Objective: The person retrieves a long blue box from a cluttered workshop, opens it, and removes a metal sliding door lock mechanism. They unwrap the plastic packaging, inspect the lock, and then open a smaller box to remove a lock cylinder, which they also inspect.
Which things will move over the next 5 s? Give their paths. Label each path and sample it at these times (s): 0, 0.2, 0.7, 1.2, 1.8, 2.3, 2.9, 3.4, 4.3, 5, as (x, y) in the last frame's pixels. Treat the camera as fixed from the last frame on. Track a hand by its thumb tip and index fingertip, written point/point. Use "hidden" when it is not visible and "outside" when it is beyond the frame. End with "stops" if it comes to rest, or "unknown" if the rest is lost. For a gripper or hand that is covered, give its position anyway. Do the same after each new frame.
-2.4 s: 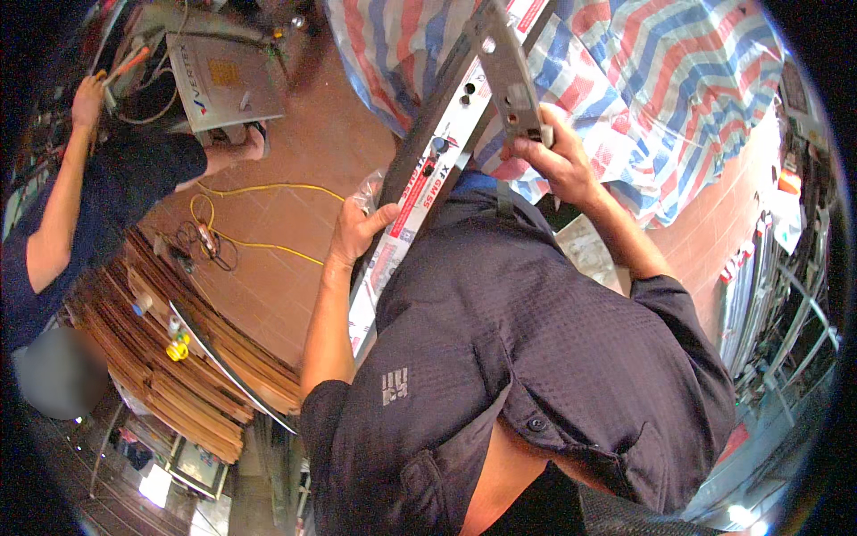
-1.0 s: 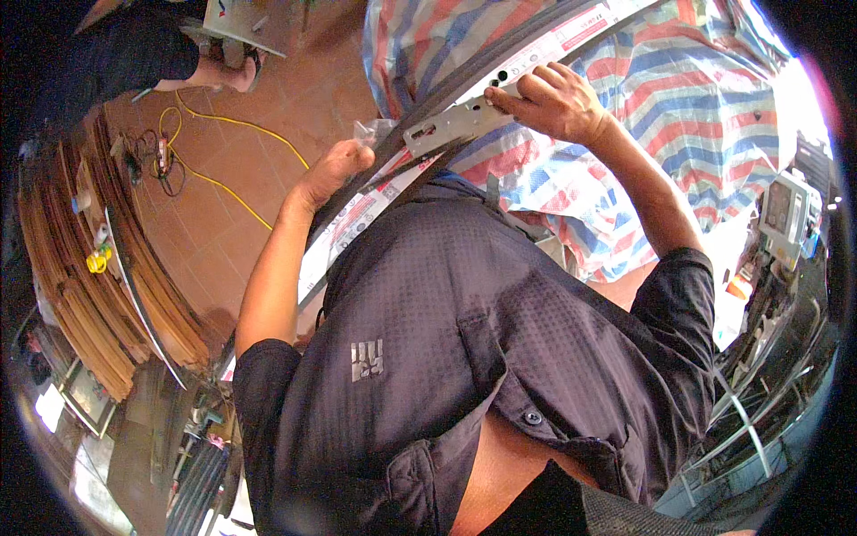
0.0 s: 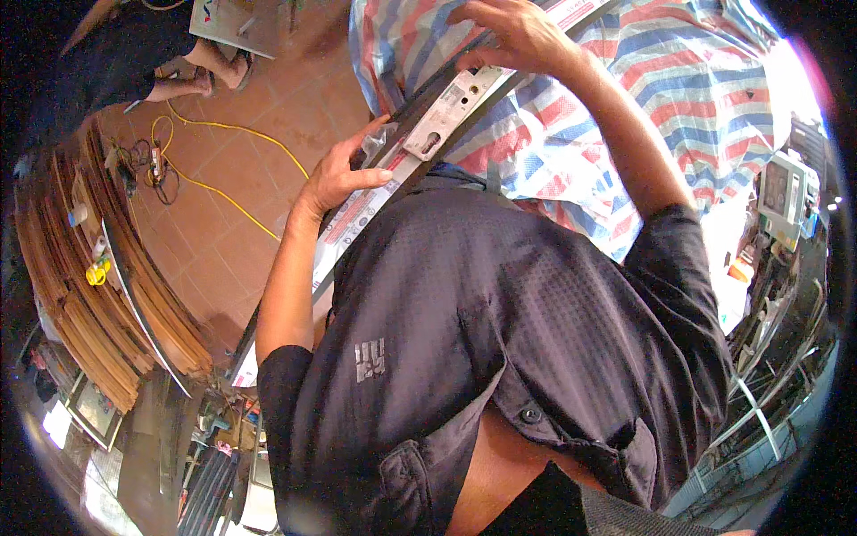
metal mortise door lock: (453, 111) (452, 105) (451, 108) (452, 103) (449, 99) (449, 96) (449, 95) (458, 87) stops
clear plastic packaging sleeve: (374, 141) (373, 140) (371, 137) (299, 190) (297, 202) (293, 209) (293, 208) (291, 211) (293, 214) (296, 216)
left hand: (386, 179)/(387, 121) (387, 176)/(385, 118) (374, 170)/(387, 128) (379, 155)/(387, 125) (385, 150)/(388, 126) (399, 153)/(392, 118) (389, 147)/(389, 125) (401, 144)/(386, 128) stops
right hand: (476, 53)/(481, 26) (542, 57)/(531, 62) (475, 91)/(458, 98) (476, 89)/(459, 96) (474, 87)/(457, 96) (476, 87)/(460, 99) (481, 85)/(462, 99) (493, 82)/(462, 100) (479, 86)/(461, 98) (479, 87)/(459, 107)

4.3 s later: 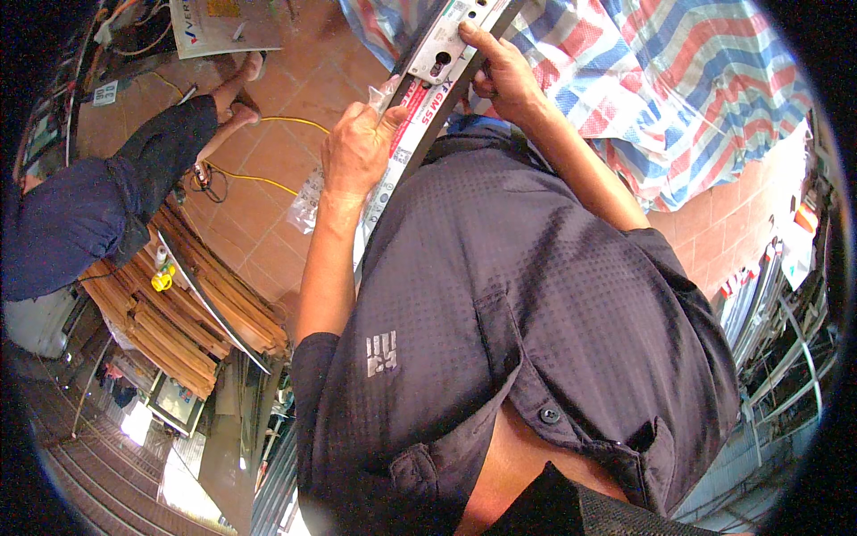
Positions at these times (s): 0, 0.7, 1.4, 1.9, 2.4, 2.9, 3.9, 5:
clear plastic packaging sleeve: (307, 201) (308, 203) (308, 201) (308, 184) (312, 168) (316, 174) (309, 175) (309, 178)
left hand: (406, 112)/(392, 90) (402, 110)/(393, 79) (404, 113)/(392, 80) (402, 128)/(389, 91) (403, 137)/(387, 94) stops
right hand: (468, 28)/(459, 44) (472, 29)/(460, 55) (465, 39)/(459, 56) (460, 46)/(452, 49) (456, 56)/(446, 50) (454, 52)/(449, 44) outside (496, 2)/outside

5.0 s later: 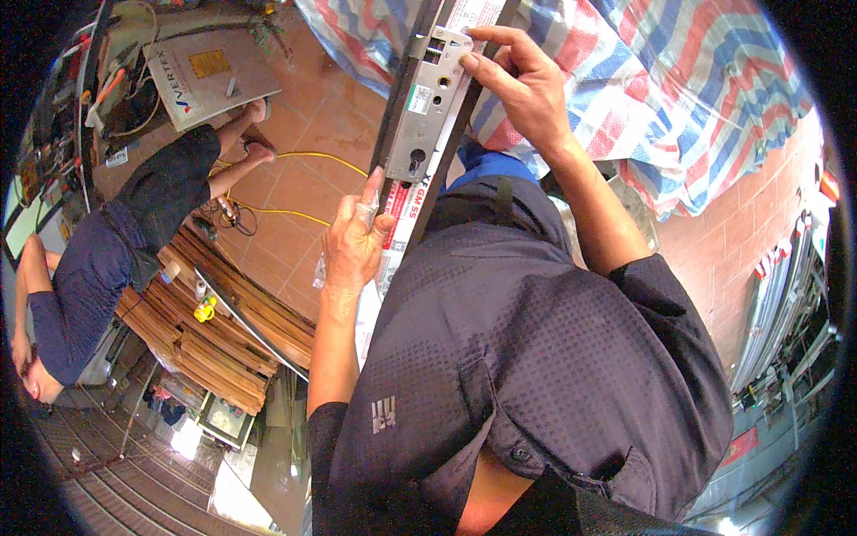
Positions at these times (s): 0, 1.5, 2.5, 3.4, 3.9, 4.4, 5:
metal mortise door lock: (427, 103) (432, 86) (433, 77) (479, 96) (486, 99) (459, 113) (460, 128)
long aluminium door frame profile: (414, 165) (414, 146) (415, 145) (406, 167) (427, 149) (443, 96) (442, 102)
clear plastic packaging sleeve: (321, 271) (322, 283) (322, 273) (309, 301) (319, 306) (330, 299) (329, 297)
left hand: (396, 218)/(377, 172) (401, 196)/(364, 154) (389, 188)/(378, 188) (374, 221)/(354, 183) (379, 224)/(364, 190) (373, 211)/(368, 193) (368, 216)/(364, 206)
right hand: (467, 64)/(476, 35) (451, 57)/(453, 52) (458, 45)/(452, 50) (511, 49)/(464, 33) (516, 50)/(478, 42) (487, 75)/(457, 77) (478, 93)/(457, 88)

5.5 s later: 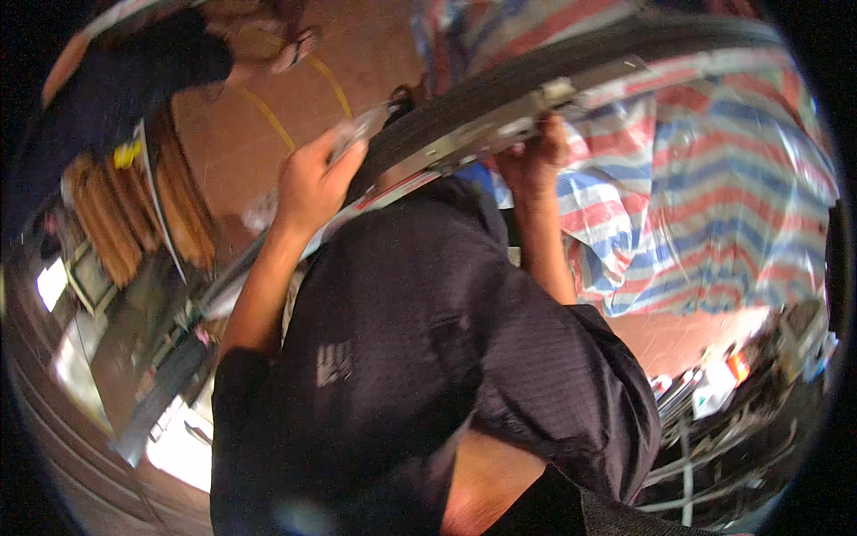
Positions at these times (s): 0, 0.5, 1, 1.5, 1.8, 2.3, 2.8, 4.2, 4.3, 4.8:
metal mortise door lock: (493, 131) (516, 115) (493, 139) (492, 132) (522, 128) (585, 227) (584, 241) hidden hidden (340, 375)
long aluminium door frame profile: (469, 123) (488, 105) (478, 108) (461, 75) (523, 35) outside hidden hidden hidden hidden
clear plastic packaging sleeve: (262, 209) (265, 203) (257, 221) (258, 203) (357, 81) outside outside (429, 346) (442, 336) (457, 401)
left hand: (357, 146)/(355, 137) (359, 123)/(358, 133) (361, 177)/(342, 168) (361, 121)/(345, 130) (370, 97)/(360, 98) outside outside (422, 343)/(429, 334) (437, 335)/(442, 325) (484, 416)/(477, 410)
right hand: (543, 117)/(531, 112) (576, 107)/(539, 82) (540, 133)/(509, 108) (527, 114)/(499, 96) (531, 123)/(518, 116) (605, 232)/(600, 226) (596, 243)/(591, 235) (310, 257)/(312, 250) (308, 260)/(309, 252) (345, 377)/(345, 371)

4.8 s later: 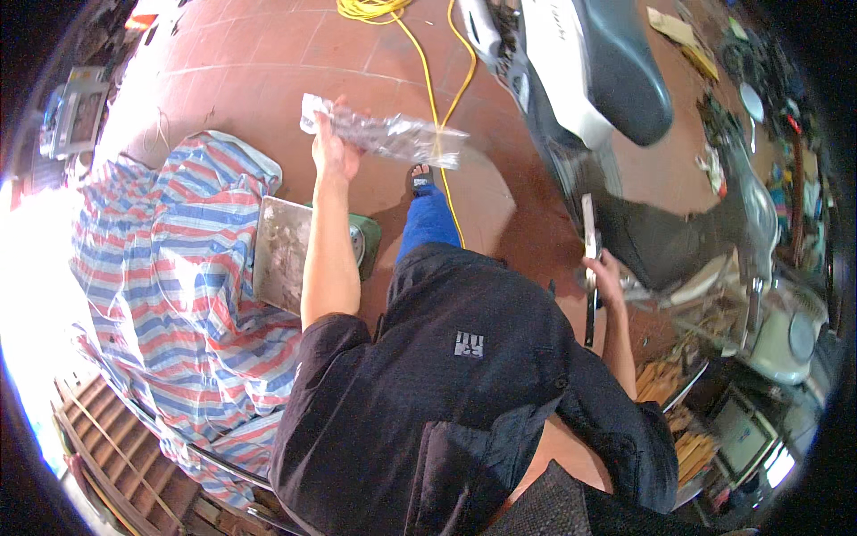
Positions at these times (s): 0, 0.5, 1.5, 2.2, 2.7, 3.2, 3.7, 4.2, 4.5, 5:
metal mortise door lock: (591, 265) (499, 21) outside hidden hidden outside outside (729, 35) (747, 76) (769, 125)
clear plastic packaging sleeve: (383, 134) outside outside hidden hidden outside (710, 7) (740, 54) (756, 84) (773, 129)
left hand: (316, 116)/(347, 104) outside outside unknown
right hand: (585, 259)/(584, 255) (485, 16)/(490, 11) outside unknown

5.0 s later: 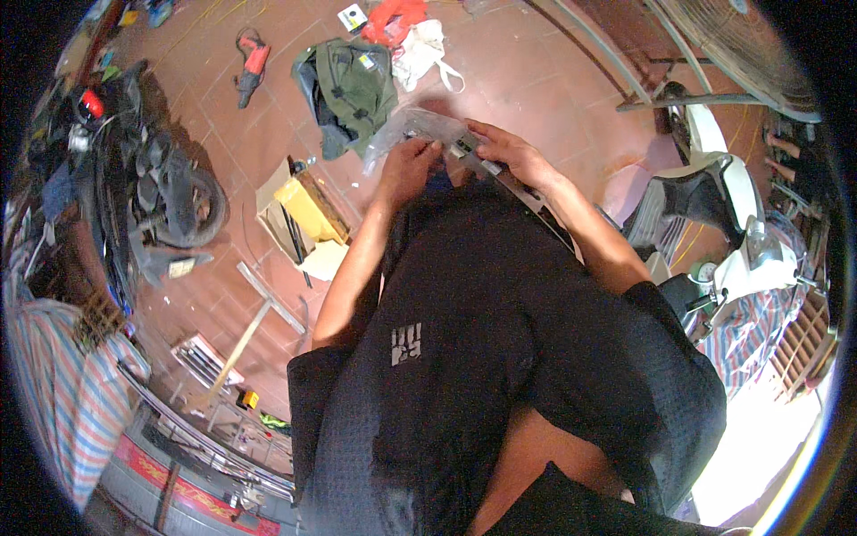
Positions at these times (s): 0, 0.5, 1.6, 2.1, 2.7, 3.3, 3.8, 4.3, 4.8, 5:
metal mortise door lock: (493, 172) (469, 92) (460, 33) (468, 30) (483, 49) (472, 60) (495, 69) (504, 58) (500, 34) (495, 45)
clear plastic packaging sleeve: (412, 126) (378, 56) outside outside outside (472, 15) (453, 33) (415, 45) (408, 12) outside
left hand: (442, 142)/(438, 157) (427, 66)/(426, 89) (447, 0)/(457, 9) (455, 2)/(461, 10) (472, 15)/(471, 31) (449, 36)/(450, 46) (456, 38)/(459, 49) (441, 16)/(460, 36) (439, 0)/(458, 9) (453, 12)/(470, 18)
right hand: (478, 153)/(465, 127) (448, 70)/(441, 60) outside/(468, 13) outside/(479, 1) (486, 9)/(485, 26) (476, 30)/(473, 49) (499, 61)/(481, 38) (517, 39)/(492, 49) (538, 22)/(515, 36) (514, 24)/(499, 43)

